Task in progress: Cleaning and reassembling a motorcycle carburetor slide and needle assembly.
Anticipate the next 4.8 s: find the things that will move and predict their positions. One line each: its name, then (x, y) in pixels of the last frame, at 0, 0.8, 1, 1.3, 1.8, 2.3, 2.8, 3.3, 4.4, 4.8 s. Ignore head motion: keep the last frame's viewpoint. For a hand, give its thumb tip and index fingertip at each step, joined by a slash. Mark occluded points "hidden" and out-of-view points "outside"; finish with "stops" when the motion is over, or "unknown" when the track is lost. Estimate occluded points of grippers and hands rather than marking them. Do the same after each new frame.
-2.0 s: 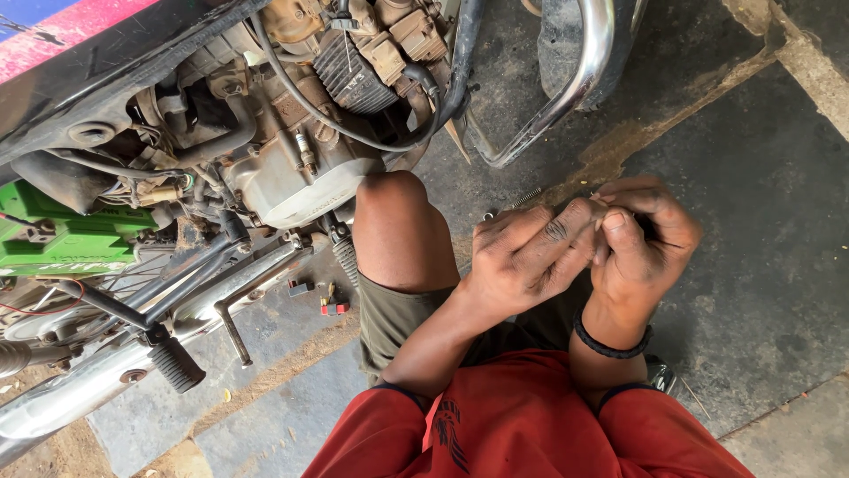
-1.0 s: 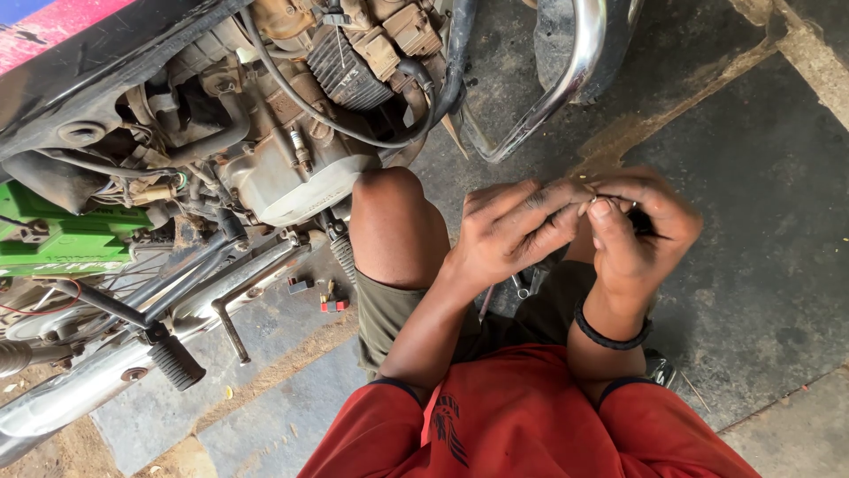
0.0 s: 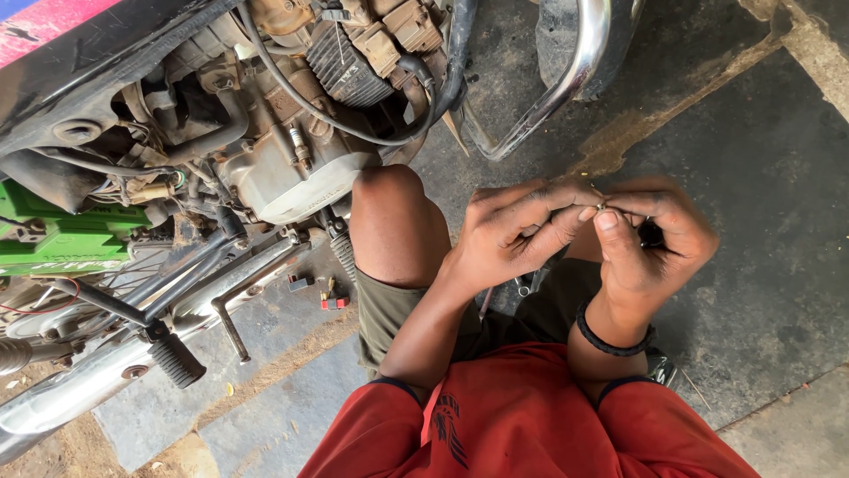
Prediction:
thin metal carburetor needle: (604, 206) (611, 213) (615, 210) (609, 198) (609, 195) (606, 198) (594, 190) (591, 196) (613, 58) (605, 54)
cylindrical metal carburetor slide: (650, 234) (653, 236) (654, 233) (650, 228) (652, 226) (649, 226) (639, 216) (642, 222) hidden hidden
left hand: (587, 215)/(591, 192) (593, 225)/(598, 202) (593, 224)/(598, 202) (585, 209)/(591, 188) (588, 208)/(595, 188) (589, 206)/(595, 184) (577, 201)/(582, 179) (579, 202)/(582, 183) (595, 68)/(600, 36) (588, 61)/(598, 30)
right hand: (601, 207)/(609, 207) (614, 214)/(609, 207) (612, 212)/(610, 209) (604, 200)/(604, 196) (607, 199)/(607, 192) (608, 197)/(603, 194) (596, 192)/(592, 189) (600, 192)/(591, 189) (612, 69)/(612, 64) (606, 65)/(612, 56)

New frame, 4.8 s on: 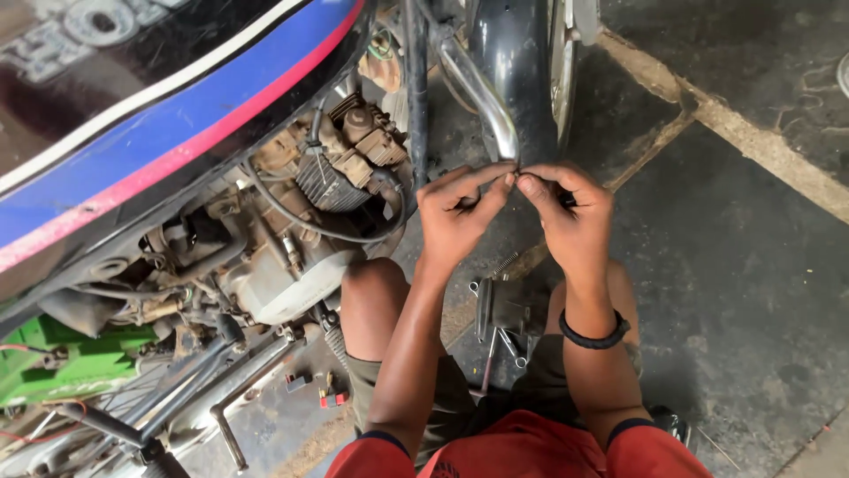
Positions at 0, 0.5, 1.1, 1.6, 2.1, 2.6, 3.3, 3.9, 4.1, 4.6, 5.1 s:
thin metal carburetor needle: (517, 173) (510, 170) (507, 172) (500, 174) (498, 172) (502, 173) (505, 173) (550, 275) (581, 299) (603, 327) (602, 336)
left hand: (506, 180)/(505, 158) (499, 175)/(494, 156) (499, 178)/(492, 165) (492, 173)/(488, 152) (490, 169)/(490, 148) (497, 170)/(497, 150) (495, 170)/(498, 151) (542, 271)/(555, 257) (570, 301)/(582, 287) (599, 333)/(604, 313) (600, 340)/(609, 321)
right hand: (521, 180)/(524, 172) (514, 175)/(521, 162) (513, 176)/(519, 164) (507, 174)/(513, 162) (502, 176)/(511, 166) (506, 177)/(514, 166) (510, 174)/(518, 170) (560, 276)/(546, 257) (589, 301)/(570, 281) (602, 325)/(594, 307) (601, 330)/(601, 311)

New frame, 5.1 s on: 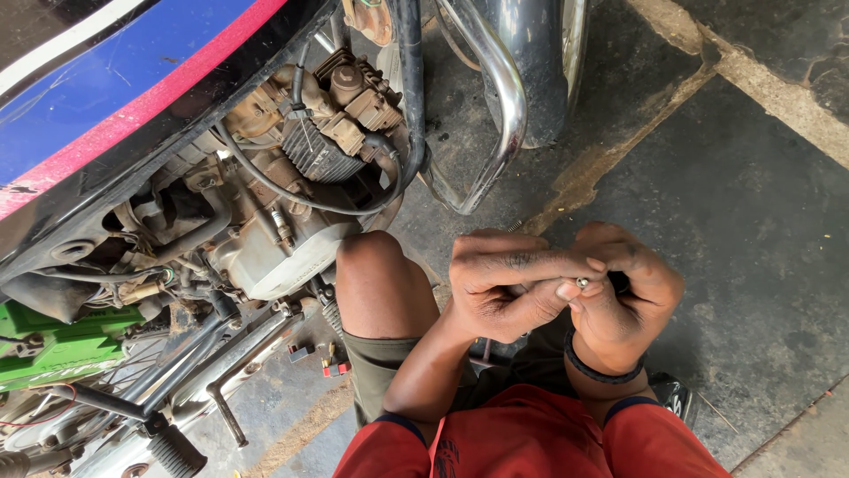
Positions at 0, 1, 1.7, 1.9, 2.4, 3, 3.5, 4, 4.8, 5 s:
thin metal carburetor needle: (582, 283) (512, 146) (515, 149) (512, 150) (509, 151) (559, 143) (545, 238) (545, 244) (546, 253) (547, 259)
cylindrical metal carburetor slide: hidden (558, 184) (561, 188) (557, 188) (549, 189) (568, 216) (585, 241) (586, 250) hidden hidden
left hand: (579, 286)/(588, 266) (504, 134)/(515, 116) (510, 133)/(516, 128) (507, 133)/(513, 128) (504, 133)/(505, 119) (496, 132)/(493, 107) (529, 235)/(542, 216) (532, 240)/(545, 224) (534, 259)/(545, 240) (528, 262)/(542, 252)
right hand: (581, 278)/(582, 260) (512, 152)/(522, 141) (514, 155)/(522, 148) (511, 156)/(520, 152) (507, 155)/(517, 154) (560, 153)/(551, 150) (549, 229)/(549, 228) (547, 233)/(552, 232) (551, 259)/(558, 241) (549, 259)/(558, 242)

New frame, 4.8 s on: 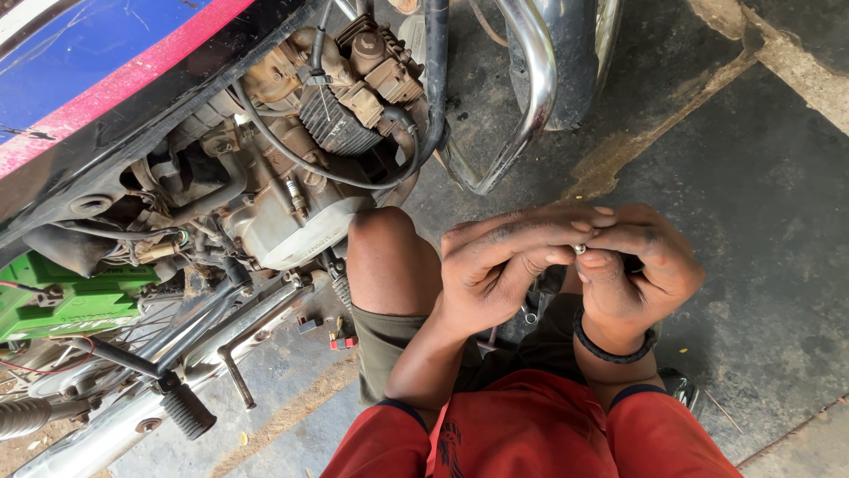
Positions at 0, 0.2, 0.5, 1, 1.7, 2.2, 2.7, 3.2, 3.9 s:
thin metal carburetor needle: (580, 248) (581, 254) (587, 258) (549, 176) (555, 123) (555, 123) (552, 123) (551, 130) (553, 140)
left hand: (568, 254)/(582, 234) (563, 256)/(577, 247) (564, 257)/(582, 254) (525, 169)/(534, 169) (441, 107)/(468, 115) (513, 92)/(523, 83) (539, 122)/(544, 93) (544, 132)/(549, 95) (541, 134)/(548, 111)
right hand: (584, 255)/(591, 236) (581, 254)/(590, 237) (581, 263)/(593, 244) (556, 178)/(563, 169) (555, 126)/(567, 117) (556, 128)/(566, 118) (555, 129)/(566, 120) (554, 138)/(565, 130) (552, 149)/(560, 142)

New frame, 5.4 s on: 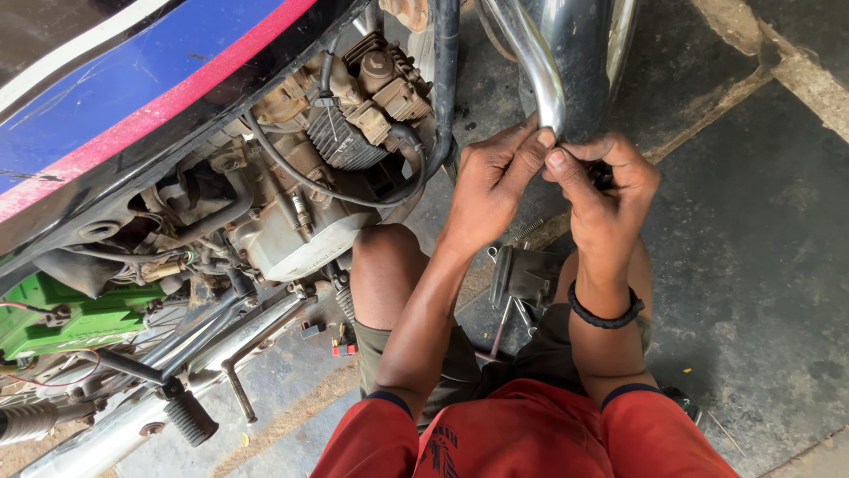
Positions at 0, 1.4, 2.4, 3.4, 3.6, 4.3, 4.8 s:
thin metal carburetor needle: (556, 145) (629, 252) (619, 263) (558, 126) stops
cylindrical metal carburetor slide: (600, 175) (656, 264) (656, 284) (600, 168) stops
left hand: (546, 140)/(553, 122) (611, 261)/(616, 235) (609, 273)/(613, 248) (542, 103)/(541, 88) (554, 112)/(558, 102) (542, 124)/(547, 110) (545, 131)/(545, 123)
right hand: (554, 151)/(563, 154) (629, 256)/(614, 246) (624, 284)/(622, 260) (562, 132)/(568, 131) (560, 135)/(568, 136) (552, 136)/(560, 138) (558, 139)/(563, 138)

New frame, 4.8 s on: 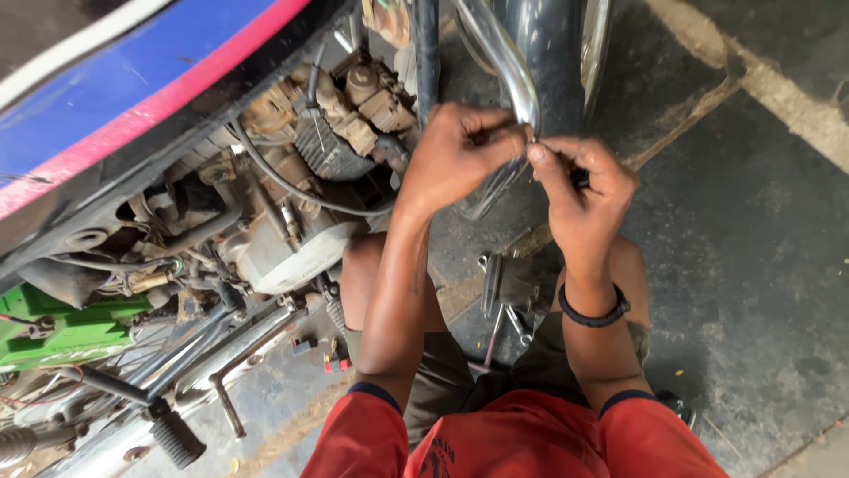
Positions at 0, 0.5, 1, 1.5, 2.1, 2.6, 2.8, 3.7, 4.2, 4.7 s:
thin metal carburetor needle: (535, 139) (532, 146) (533, 144) (537, 126) (533, 88) hidden hidden (590, 214) hidden hidden
cylindrical metal carburetor slide: (578, 177) (580, 178) (585, 172) (587, 149) (567, 125) (513, 146) (503, 156) (519, 168) (404, 84) (329, 77)
left hand: (524, 140)/(524, 133) (523, 143)/(521, 141) (528, 143)/(525, 142) (527, 131)/(525, 124) (446, 106)/(468, 130) (514, 163)/(513, 142) (505, 173)/(494, 139) (500, 160)/(518, 142) (391, 105)/(396, 52) (316, 82)/(325, 55)
right hand: (536, 147)/(541, 146) (535, 153)/(541, 151) (537, 152)/(544, 150) (538, 133)/(546, 135) (529, 100)/(534, 105) (511, 139)/(511, 133) (532, 170)/(535, 165) (598, 214)/(621, 207) (601, 158)/(610, 138) outside

